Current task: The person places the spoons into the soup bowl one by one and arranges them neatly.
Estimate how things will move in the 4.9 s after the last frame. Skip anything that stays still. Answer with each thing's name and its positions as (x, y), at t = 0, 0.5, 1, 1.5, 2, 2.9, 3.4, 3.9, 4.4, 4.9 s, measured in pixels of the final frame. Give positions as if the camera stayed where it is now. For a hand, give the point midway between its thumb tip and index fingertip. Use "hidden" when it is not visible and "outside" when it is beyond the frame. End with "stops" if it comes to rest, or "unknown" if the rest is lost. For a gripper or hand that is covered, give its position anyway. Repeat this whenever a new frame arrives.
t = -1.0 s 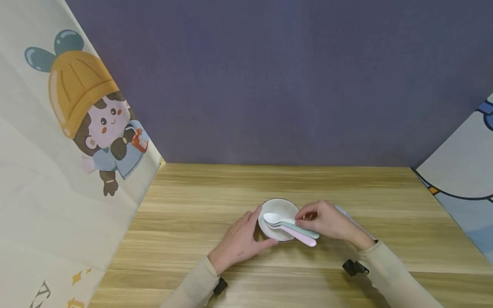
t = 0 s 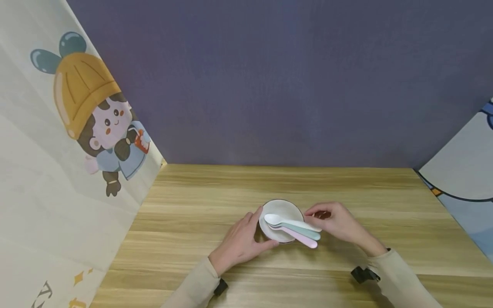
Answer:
right hand: (309, 221) (318, 220) (323, 221) (327, 223) (332, 223) (344, 227) (351, 228) (358, 228) (364, 219) (365, 221)

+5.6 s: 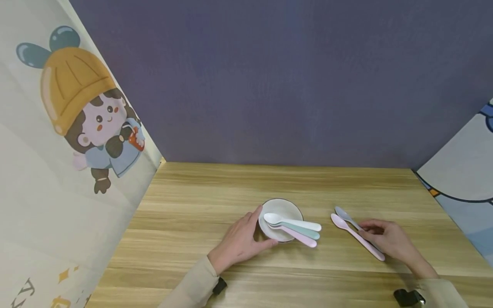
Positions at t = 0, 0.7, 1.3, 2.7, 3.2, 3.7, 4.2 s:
lavender plastic spoon: (358, 228) (360, 229) (360, 227) (327, 269) (315, 282) (310, 281) (303, 282)
left hand: (271, 223) (272, 223) (271, 223) (262, 236) stops
right hand: (364, 231) (364, 230) (362, 228) (352, 246) (348, 250) (345, 249) (341, 247)

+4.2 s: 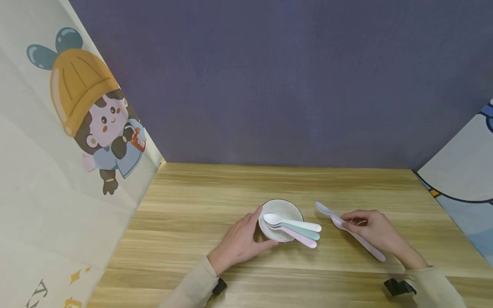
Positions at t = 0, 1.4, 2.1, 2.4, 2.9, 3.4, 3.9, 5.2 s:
lavender plastic spoon: (342, 221) (325, 212) (322, 203) (322, 202) (318, 189) (314, 191) (302, 214) (295, 209)
left hand: (271, 224) (270, 219) (275, 213) (278, 213) (282, 202) unknown
right hand: (345, 224) (329, 215) (326, 207) (325, 205) (320, 192) (316, 195) (306, 219) (298, 212)

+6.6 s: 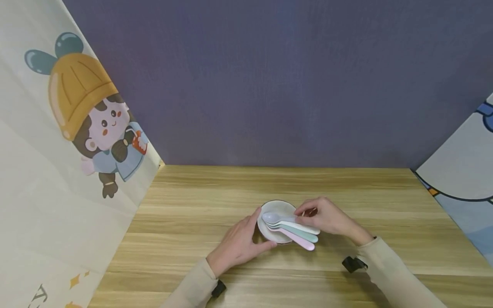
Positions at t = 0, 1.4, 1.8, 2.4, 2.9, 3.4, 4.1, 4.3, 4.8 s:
right hand: (298, 220) (323, 214) (334, 220) (344, 227) (351, 230) (358, 235) (359, 242) stops

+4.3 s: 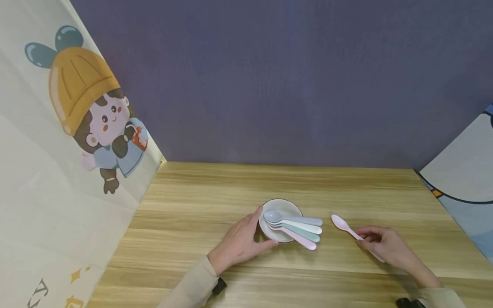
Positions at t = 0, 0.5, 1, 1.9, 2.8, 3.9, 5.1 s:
pink plastic spoon: (358, 236) (358, 237) (360, 240) (361, 224) (352, 205) (342, 213) (330, 210)
left hand: (271, 224) (271, 224) (271, 226) (276, 219) (276, 213) (273, 220) (273, 220)
right hand: (360, 240) (360, 240) (362, 243) (363, 228) (354, 210) (343, 216) (332, 214)

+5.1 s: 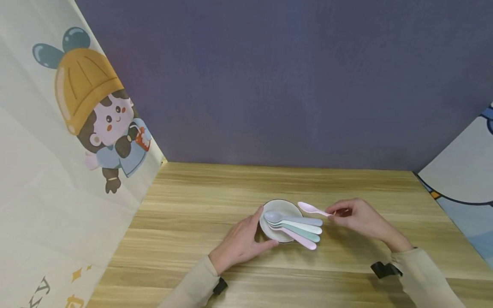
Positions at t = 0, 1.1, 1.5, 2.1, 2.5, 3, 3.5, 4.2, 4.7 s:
pink plastic spoon: (329, 215) (319, 219) (314, 217) (305, 217) (300, 217) (297, 218) stops
right hand: (331, 219) (322, 223) (317, 222) (307, 221) (302, 220) (299, 222) stops

